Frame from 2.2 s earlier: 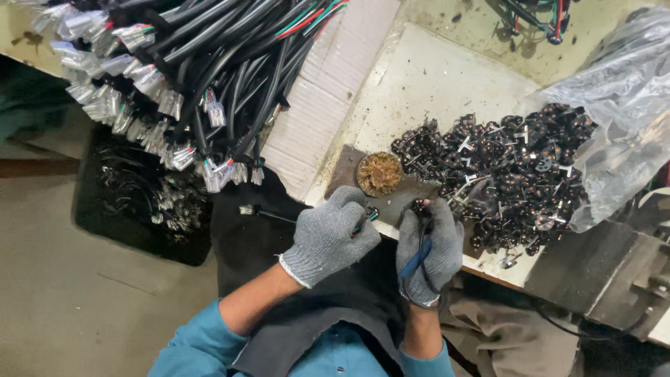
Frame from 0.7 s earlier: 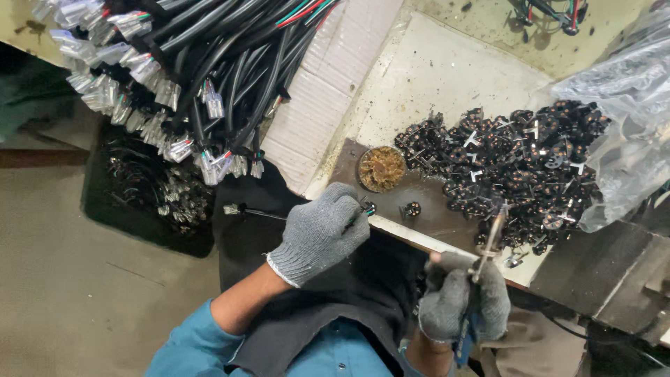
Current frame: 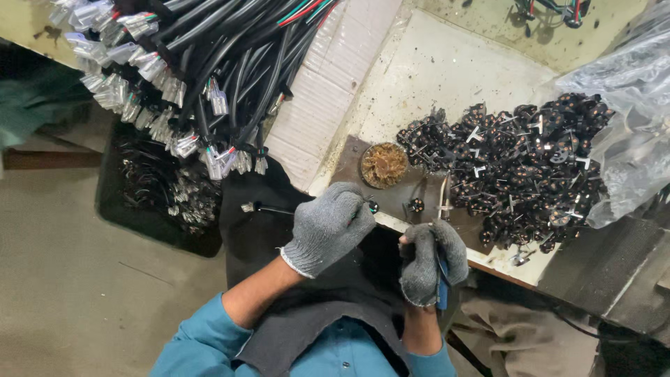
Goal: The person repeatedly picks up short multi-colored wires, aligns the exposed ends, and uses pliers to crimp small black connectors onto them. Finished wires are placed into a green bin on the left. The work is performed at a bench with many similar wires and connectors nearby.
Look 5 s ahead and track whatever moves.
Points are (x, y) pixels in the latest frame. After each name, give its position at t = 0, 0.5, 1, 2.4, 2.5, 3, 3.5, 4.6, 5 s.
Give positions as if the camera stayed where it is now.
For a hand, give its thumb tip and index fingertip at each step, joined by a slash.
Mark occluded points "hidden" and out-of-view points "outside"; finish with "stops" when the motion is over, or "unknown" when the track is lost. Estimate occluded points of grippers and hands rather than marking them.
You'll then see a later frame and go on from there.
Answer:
blue-handled soldering iron: (441, 246) (417, 244) (433, 256) (444, 245) (477, 242) (442, 250) (411, 246) (400, 235) (424, 248)
black cable with colored wires and round connector: (301, 214) (311, 219) (336, 236) (344, 248) (341, 247) (306, 204) (333, 229) stops
left hand: (366, 206)/(359, 204) (368, 211)/(359, 199) (375, 248)/(376, 226) (379, 258)/(377, 248) (374, 249)/(371, 240) (364, 192)/(348, 197) (360, 222)/(355, 219) (381, 216)/(361, 216) (373, 220)/(360, 214)
right hand: (427, 229)/(440, 220) (390, 237)/(407, 226) (404, 250)/(427, 233) (414, 240)/(441, 230) (447, 232)/(480, 225) (425, 241)/(447, 236) (371, 231)/(390, 224) (384, 222)/(392, 216) (409, 248)/(427, 228)

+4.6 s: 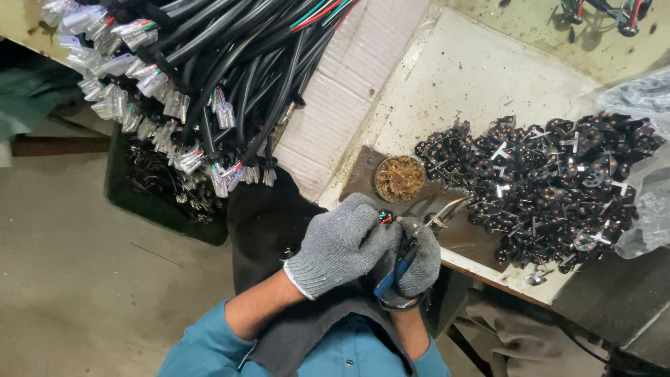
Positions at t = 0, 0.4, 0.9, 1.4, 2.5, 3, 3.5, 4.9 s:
blue-handled soldering iron: (411, 243) (436, 260) (419, 286) (427, 283) (423, 284) (426, 277) (432, 275) (480, 270)
black cable with colored wires and round connector: (340, 237) (338, 238) (325, 227) stops
right hand: (395, 229)/(404, 223) (421, 260)/(440, 239) (407, 279)/(412, 264) (414, 262)/(414, 253) (416, 276)/(415, 259) (414, 264)/(414, 249) (419, 262)/(415, 248) (469, 245)/(496, 235)

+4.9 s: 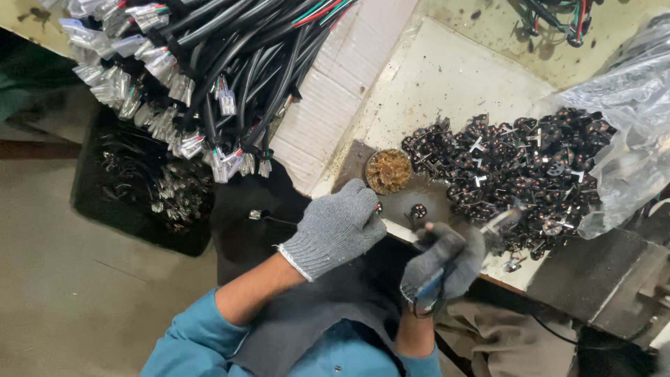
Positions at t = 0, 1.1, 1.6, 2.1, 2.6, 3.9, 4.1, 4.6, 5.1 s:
blue-handled soldering iron: (461, 257) (429, 234) (463, 233) (458, 258) (423, 242) (420, 234) (412, 233) (425, 242) (437, 253)
black cable with colored wires and round connector: (312, 221) (287, 215) (287, 214) (293, 217) (293, 216) (288, 231) (302, 267) hidden hidden
small round black connector: (418, 212) (397, 213) (392, 215) stops
small round black connector: hidden hidden (441, 196) (428, 201) (415, 214) hidden hidden (426, 211) (423, 213)
left hand: (380, 221)/(367, 212) (355, 205)/(343, 202) (354, 206)/(342, 204) (359, 211)/(348, 207) (360, 209)/(349, 207) (306, 233)/(311, 217) (319, 299)/(341, 282) (372, 72)/(368, 20) (229, 15)/(224, 8)
right hand: (450, 233)/(473, 224) (415, 209)/(434, 202) (444, 191)/(456, 191) (436, 230)/(467, 233) (396, 218)/(424, 203) (406, 218)/(413, 208) (404, 222)/(411, 211) (417, 221)/(433, 210) (422, 241)/(437, 231)

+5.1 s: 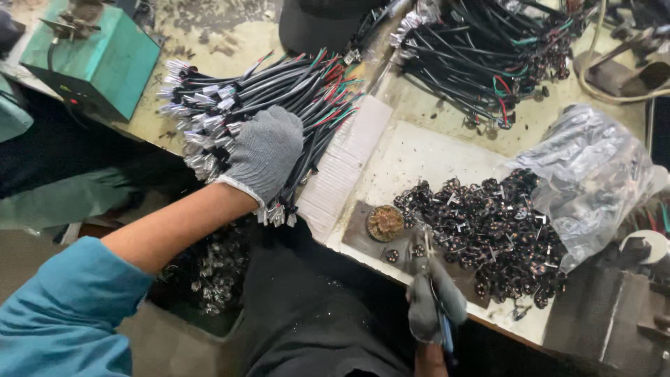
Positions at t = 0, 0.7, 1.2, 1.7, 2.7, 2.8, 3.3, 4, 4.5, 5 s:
blue-handled soldering iron: (435, 291) (447, 321) (526, 310) (432, 307) (436, 313) (434, 313) (433, 321) (440, 321) (450, 302) (445, 329)
black cable with colored wires and clear plug: hidden (353, 312) (361, 307) (361, 313) (357, 313) (356, 311) (353, 309) (355, 311) (333, 269) (349, 290)
left hand: (280, 131)/(277, 128) (367, 318)/(372, 318) (383, 309)/(386, 310) (384, 306)/(382, 317) (381, 308)/(379, 311) (382, 308)/(381, 310) (359, 289)/(370, 297) (382, 303)/(377, 297) (370, 250)/(360, 252) (388, 283)/(378, 274)
right hand: (422, 282)/(432, 270) (436, 312)/(446, 290) (439, 296)/(442, 294) (402, 312)/(426, 284) (399, 318)/(429, 289) (400, 318)/(429, 290) (400, 321)/(424, 300) (405, 309)/(434, 295) (428, 289)/(457, 278) (427, 315)/(426, 310)

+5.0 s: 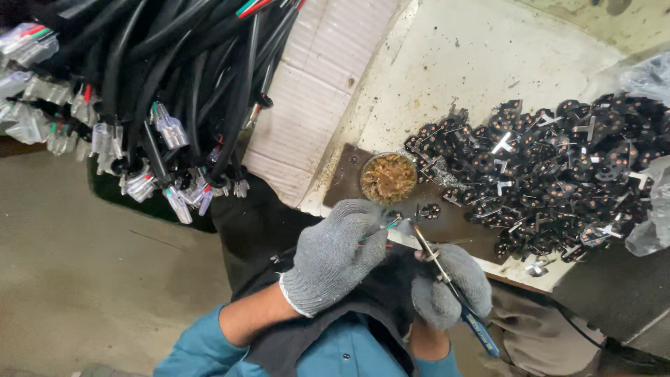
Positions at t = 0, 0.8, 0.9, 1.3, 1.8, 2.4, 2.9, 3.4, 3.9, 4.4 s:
blue-handled soldering iron: (450, 285) (437, 289) (448, 289) (446, 286) (447, 286) (447, 285) (450, 287) (435, 298) (440, 283) (441, 270)
left hand: (385, 237)/(373, 227) (390, 241)/(380, 227) (392, 236)/(381, 223) (390, 237)/(379, 224) (390, 236)/(378, 225) (392, 240)/(377, 229) (395, 244)/(381, 230) (392, 251)/(382, 236) (390, 237)/(380, 229) (393, 231)/(378, 222)
right hand: (432, 271)/(429, 254) (424, 270)/(427, 256) (426, 270)/(424, 255) (433, 277)/(436, 253) (435, 273)/(432, 249) (437, 275)/(434, 248) (437, 275)/(440, 253) (420, 271)/(420, 264) (422, 260)/(420, 252) (431, 253)/(424, 244)

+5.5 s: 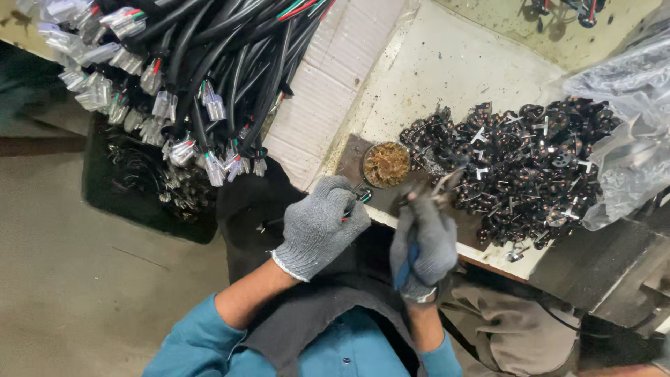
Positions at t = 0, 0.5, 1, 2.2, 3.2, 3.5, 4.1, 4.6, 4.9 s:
blue-handled soldering iron: (419, 236) (476, 273) (441, 270) (444, 269) (459, 260) (432, 267) (390, 251) (439, 265) (470, 269)
black cable with colored wires and clear plug: (312, 218) (322, 222) (324, 224) (329, 228) (329, 228) (330, 229) (327, 229) (327, 234) (340, 252)
small round black connector: (364, 195) (374, 203) (376, 206) (379, 206) (379, 204) (380, 205) (378, 207) (376, 208) (385, 227)
small round black connector: (406, 199) (419, 206) stops
left hand: (364, 207)/(350, 202) (370, 213)/(360, 210) (374, 222)/(361, 218) (381, 223)/(364, 218) (381, 223)/(363, 218) (383, 226)/(365, 217) (380, 222)/(365, 215) (366, 247)/(367, 221) (376, 265)/(374, 248)
right hand: (404, 210)/(411, 199) (451, 251)/(454, 246) (429, 264)/(437, 244) (428, 267)/(430, 248) (449, 260)/(467, 242) (433, 273)/(443, 243) (378, 241)/(388, 232) (413, 253)/(408, 239) (423, 247)/(428, 240)

